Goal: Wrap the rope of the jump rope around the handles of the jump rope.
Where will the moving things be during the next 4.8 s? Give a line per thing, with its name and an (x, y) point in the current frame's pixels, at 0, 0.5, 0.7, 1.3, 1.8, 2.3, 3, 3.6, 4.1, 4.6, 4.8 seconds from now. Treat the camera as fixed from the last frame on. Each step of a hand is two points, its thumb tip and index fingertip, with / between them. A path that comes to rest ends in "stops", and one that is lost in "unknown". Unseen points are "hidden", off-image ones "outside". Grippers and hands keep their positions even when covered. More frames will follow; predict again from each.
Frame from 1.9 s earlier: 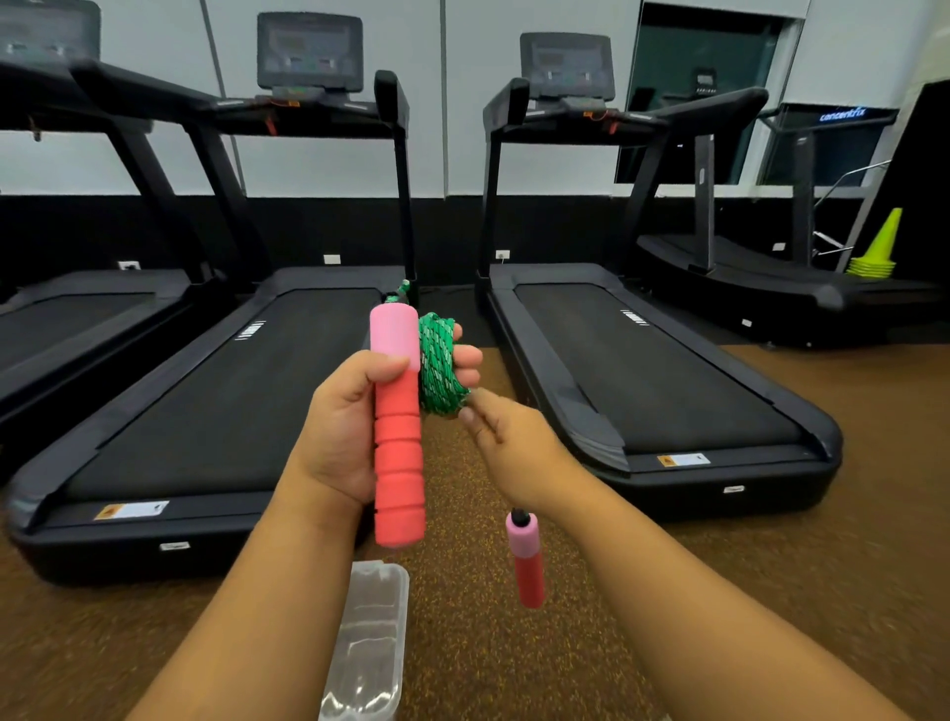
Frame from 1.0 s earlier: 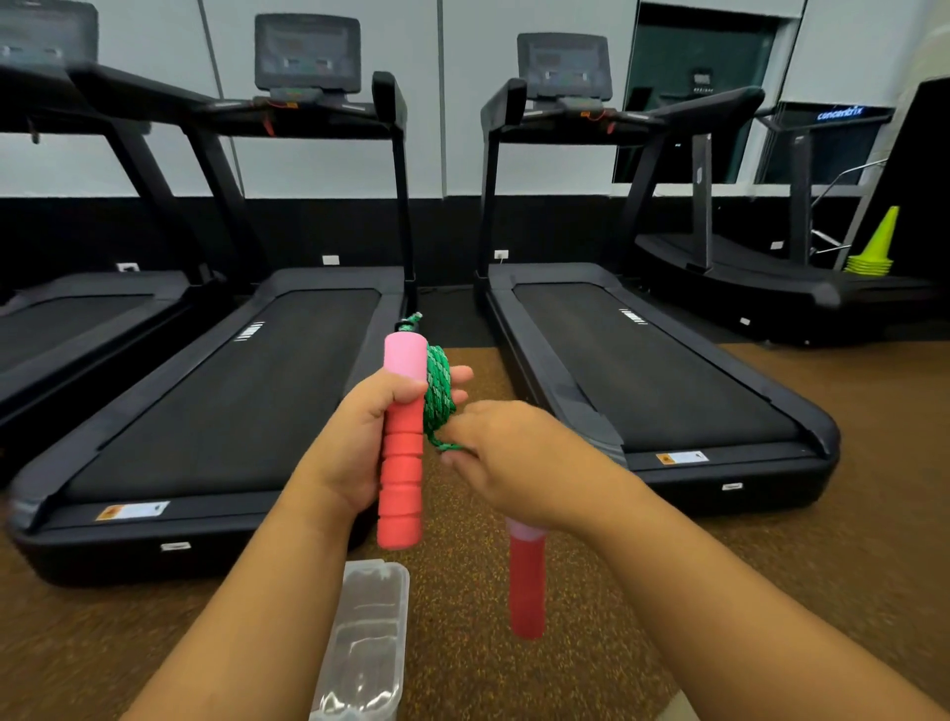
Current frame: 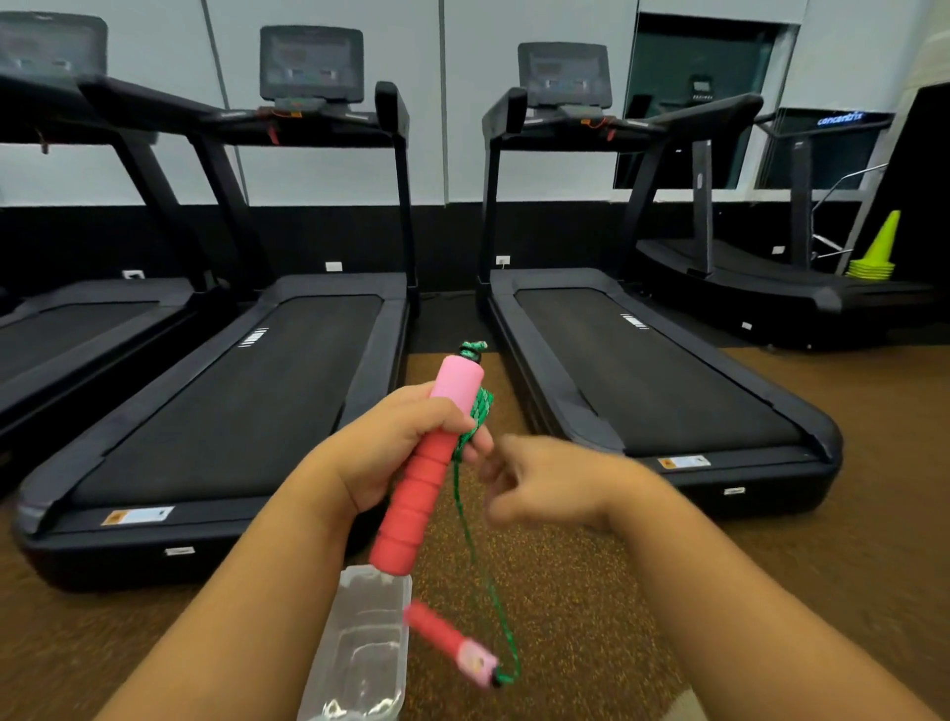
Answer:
green jump rope with red and pink handles: (451, 437) (422, 373) (424, 361) (415, 396) (442, 419) (448, 404) (442, 388) (437, 414) (459, 442) (471, 457) (469, 446)
left hand: (471, 430)/(488, 428) (420, 340)/(476, 339) (423, 322)/(477, 315) (413, 376)/(453, 367) (437, 403)/(471, 399) (450, 384)/(490, 374) (437, 358)/(470, 337) (436, 403)/(458, 399) (455, 436)/(485, 436) (443, 431)/(481, 432) (443, 423)/(480, 420)
right hand: (482, 525)/(485, 483) (431, 388)/(435, 341) (439, 393)/(422, 408) (413, 445)/(422, 467) (479, 355)/(479, 362) (481, 347)/(471, 376) (452, 429)/(446, 439) (448, 423)/(456, 431) (490, 407)/(474, 384) (480, 410)/(479, 407) (496, 421)/(466, 396)

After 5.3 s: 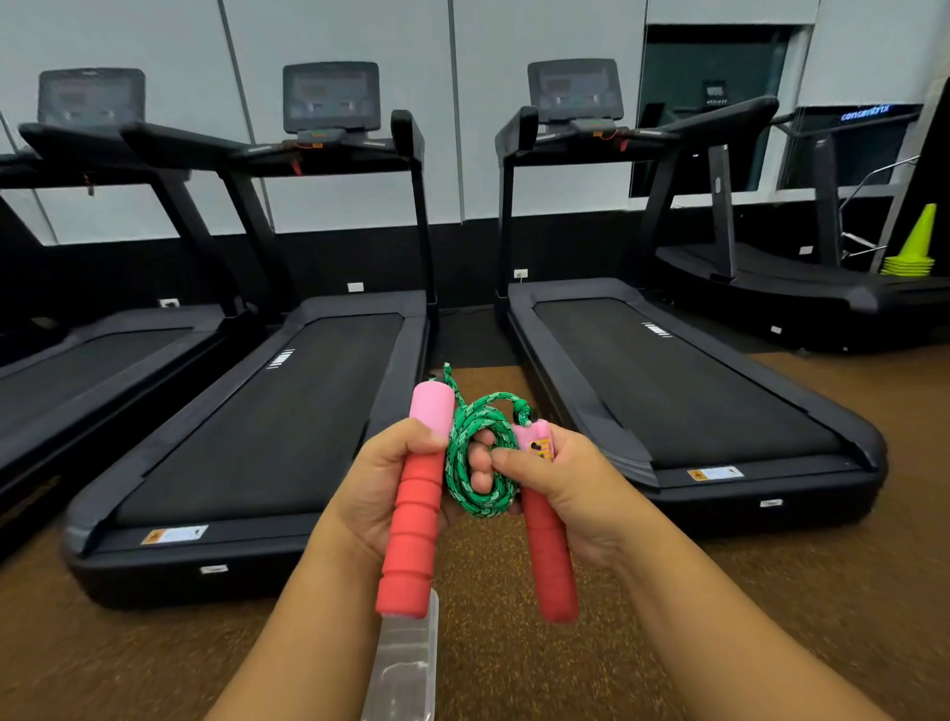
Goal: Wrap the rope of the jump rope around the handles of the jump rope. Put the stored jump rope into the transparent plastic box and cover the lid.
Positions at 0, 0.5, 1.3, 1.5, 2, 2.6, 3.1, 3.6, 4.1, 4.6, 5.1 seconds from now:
green jump rope with red and pink handles: (484, 470) (490, 472) (397, 573) (397, 593) (389, 653) (397, 688) stops
left hand: (461, 455)/(500, 446) (483, 459)/(477, 435) (371, 557)/(367, 551) (376, 575)/(376, 566) (375, 628)/(375, 614) (395, 652)/(387, 653) (360, 635)/(366, 624) outside outside outside outside
right hand: (484, 460)/(480, 443) (487, 463)/(499, 440) (403, 577)/(415, 535) (400, 596)/(417, 553) (386, 641)/(407, 612) (390, 650)/(400, 651) (391, 666)/(376, 648) outside outside outside outside

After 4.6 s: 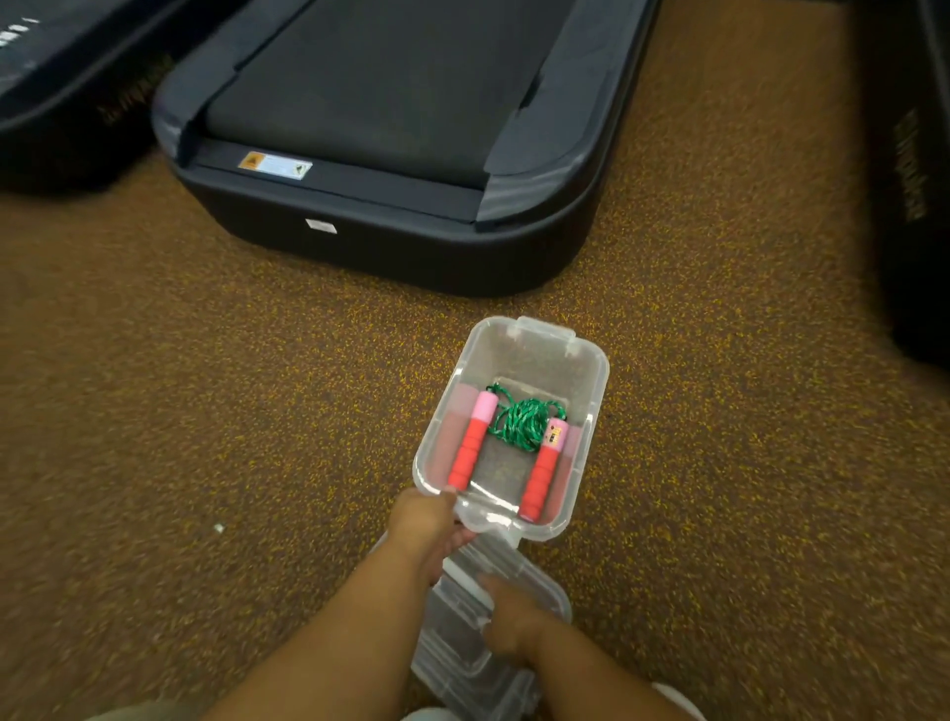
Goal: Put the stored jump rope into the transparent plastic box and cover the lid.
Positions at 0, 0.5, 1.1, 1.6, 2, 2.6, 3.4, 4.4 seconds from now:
transparent plastic lid with white handle: (482, 617) (462, 639) outside (549, 511) (522, 440) (518, 412) (507, 432) (525, 417)
left hand: (455, 489)/(456, 492) (456, 504)/(464, 504) (496, 550)/(472, 541) (502, 471)/(501, 452) (471, 403)/(480, 424) (419, 465)/(427, 487) (474, 496)/(447, 495) (448, 431)/(431, 410)
right hand: (479, 623)/(479, 565) (485, 632)/(472, 588) (546, 646)/(525, 631) (576, 423)/(563, 367) (584, 492)/(571, 482) (583, 466)/(581, 459) (550, 507)/(559, 498) (583, 464)/(594, 456)

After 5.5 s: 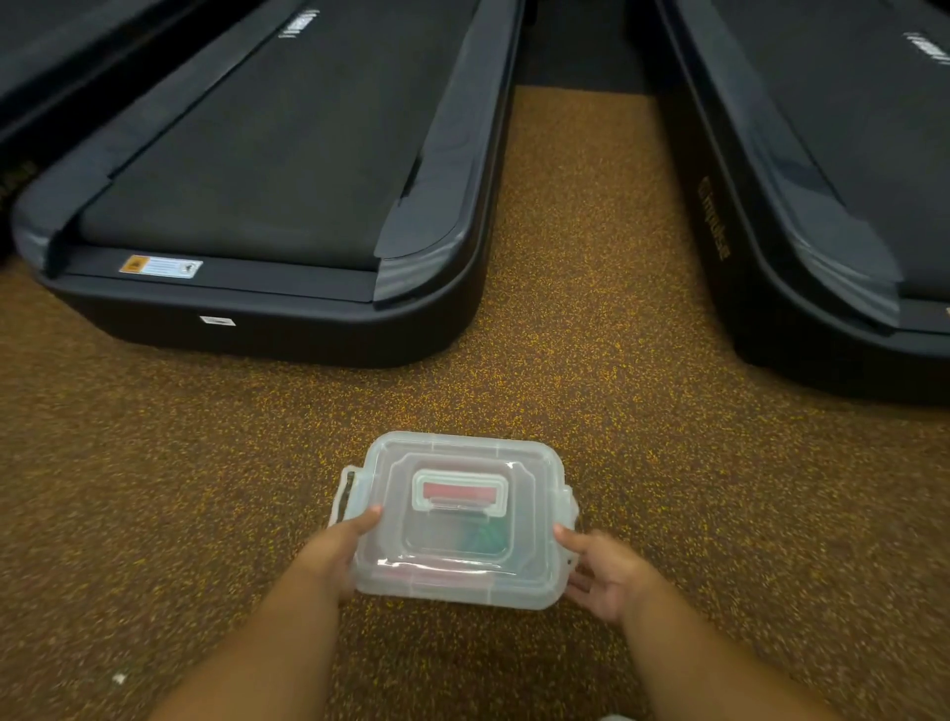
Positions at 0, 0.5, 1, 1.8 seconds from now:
transparent plastic box: (462, 525) (460, 524) (460, 522) (473, 479)
transparent plastic lid with white handle: (463, 516) (460, 516) (459, 515) (473, 470)
left hand: (395, 515)/(385, 530) (377, 511)/(347, 518) (371, 515)/(348, 529) (379, 506)/(367, 463)
right hand: (536, 533)/(574, 524) (535, 529)/(567, 516) (545, 529)/(569, 519) (572, 511)/(567, 457)

